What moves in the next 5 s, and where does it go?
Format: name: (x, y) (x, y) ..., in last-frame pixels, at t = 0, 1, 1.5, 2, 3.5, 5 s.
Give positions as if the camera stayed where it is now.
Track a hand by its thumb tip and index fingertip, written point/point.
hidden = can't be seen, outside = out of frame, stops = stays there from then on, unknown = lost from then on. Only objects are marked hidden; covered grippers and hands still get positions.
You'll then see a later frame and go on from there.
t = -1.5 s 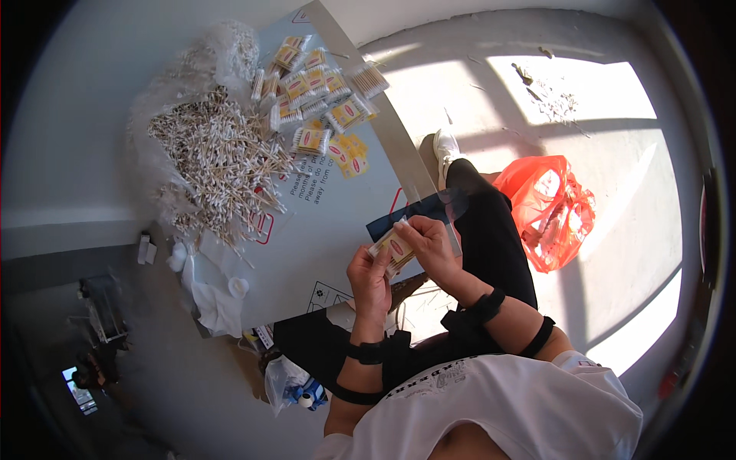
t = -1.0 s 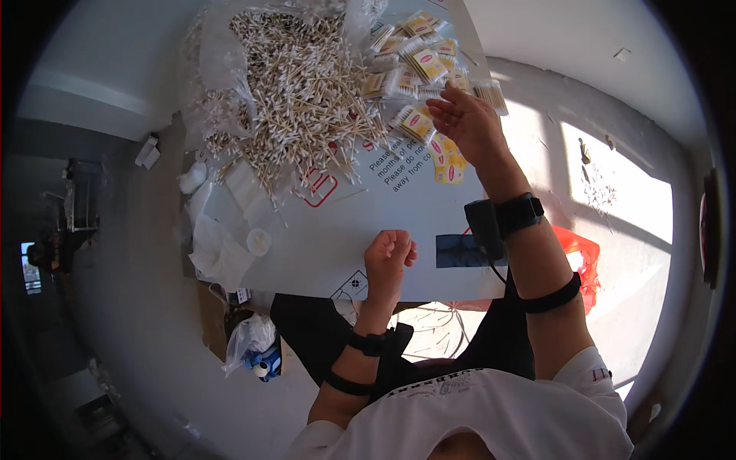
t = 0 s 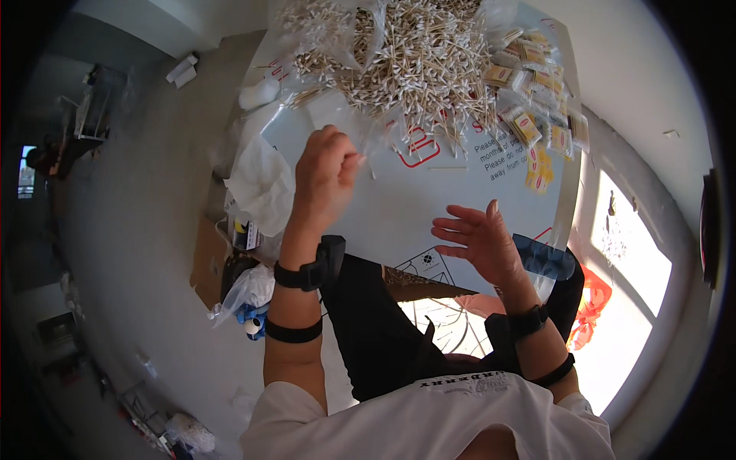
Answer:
small clear plastic bag: (363, 159) (481, 251) (351, 190) (343, 190) (500, 277) (590, 279)
left hand: (359, 160)/(351, 159) (326, 185)/(324, 181) (334, 194)/(333, 193) (329, 192)/(329, 185) (476, 259)/(472, 265) (562, 268)/(567, 267)
right hand: (473, 209)/(456, 214) (469, 252)/(460, 256) (347, 193)/(358, 197) (350, 193)/(355, 195) (492, 272)/(500, 262) (568, 287)/(559, 291)

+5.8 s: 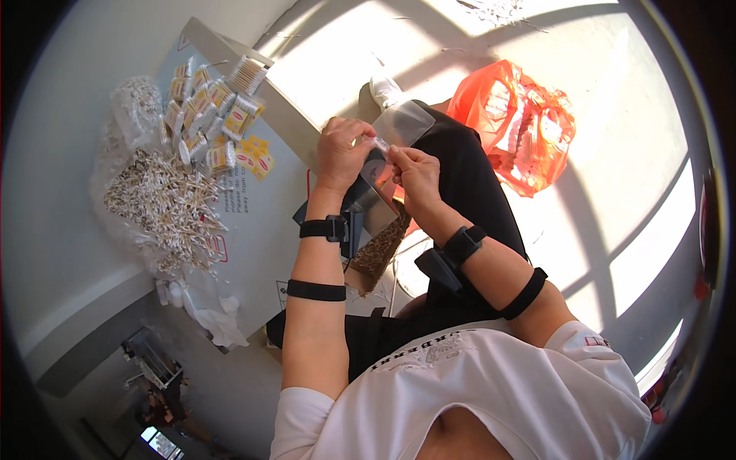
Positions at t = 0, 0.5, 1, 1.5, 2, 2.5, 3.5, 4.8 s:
small clear plastic bag: (398, 130) (379, 151) (367, 163) (353, 176) stops
small bunch of cotton swabs: hidden hidden hidden hidden (271, 235) (271, 231) (278, 237) (286, 237)
left hand: (370, 139)/(372, 135) (351, 152)/(352, 149) (342, 161)/(336, 159) (246, 239)/(232, 236) (273, 240)/(261, 237) (294, 243)/(257, 236) (297, 252)/(260, 244) (296, 238)/(260, 235)
right hand: (390, 145)/(385, 156) (367, 176)/(369, 182) (369, 191)/(383, 196) (243, 223)/(249, 210) (267, 210)/(264, 207) (289, 228)/(271, 215) (296, 235)/(275, 220) (253, 221)/(252, 217)

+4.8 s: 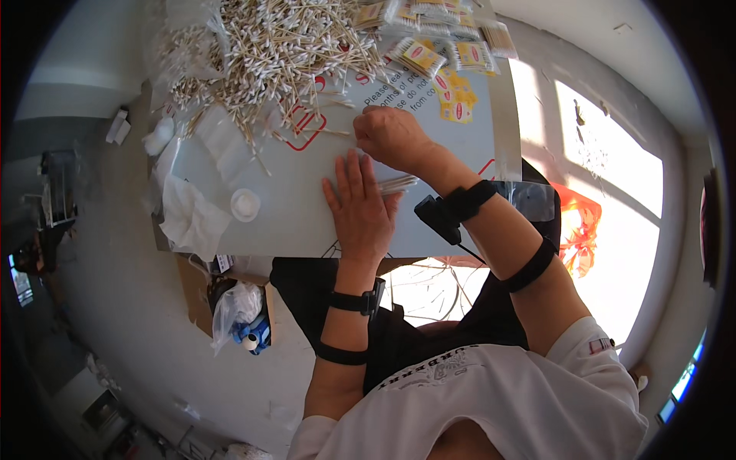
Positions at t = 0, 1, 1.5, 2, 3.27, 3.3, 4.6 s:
left hand: (394, 193)/(363, 158) (396, 190)/(367, 157) (395, 188)/(366, 156) (396, 187)/(367, 156) (353, 190)/(346, 169) (350, 189)/(340, 168) (398, 171)/(376, 135)
right hand: (364, 138)/(368, 134) (378, 131)/(384, 123) (393, 123)/(400, 120) (407, 115)/(413, 111) (399, 182)/(405, 154) (396, 174)/(402, 145) (388, 89)/(396, 87)

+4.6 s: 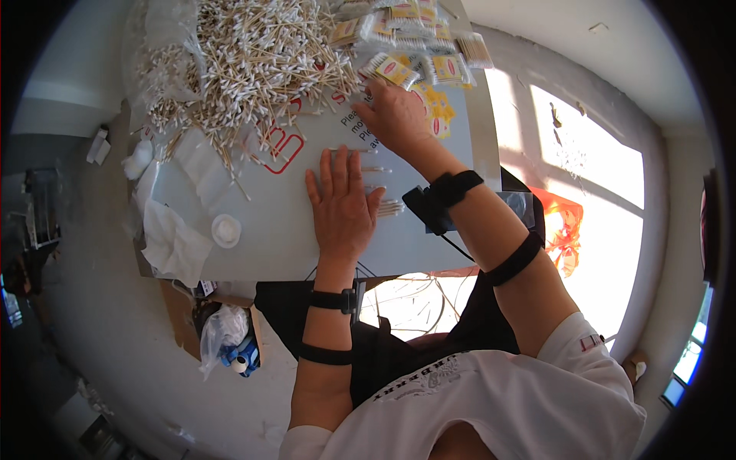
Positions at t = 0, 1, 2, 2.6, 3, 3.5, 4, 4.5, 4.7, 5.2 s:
small bunch of cotton swabs: (383, 208) (384, 209) (385, 211) (386, 214) (387, 215) (380, 198) (389, 205) (407, 206) (438, 208) (436, 206)
left hand: (378, 189)/(354, 154) (381, 194)/(360, 157) (380, 197)/(363, 161) (381, 200)/(366, 161) (383, 201)/(367, 161) (376, 214)/(364, 173) (376, 203)/(371, 175) (397, 194)/(384, 165) (428, 194)/(419, 165) (433, 229)/(420, 184)
right hand: (365, 106)/(373, 103) (346, 104)/(364, 97) (390, 137)/(400, 143) (374, 145)/(373, 140) (353, 125)/(351, 118) (402, 152)/(401, 145) (405, 197)/(406, 171) (422, 184)/(418, 164) (455, 184)/(449, 164) (460, 217)/(462, 206)

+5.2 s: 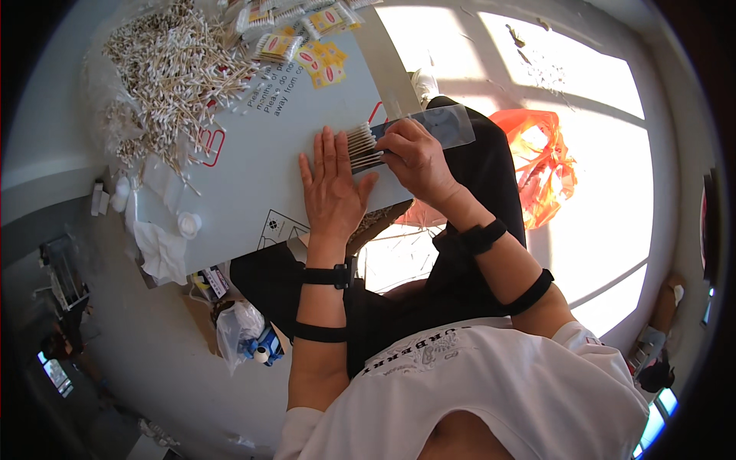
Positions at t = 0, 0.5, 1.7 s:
right hand: (389, 152)/(384, 140) (381, 160)/(378, 151) (375, 144)/(371, 135)

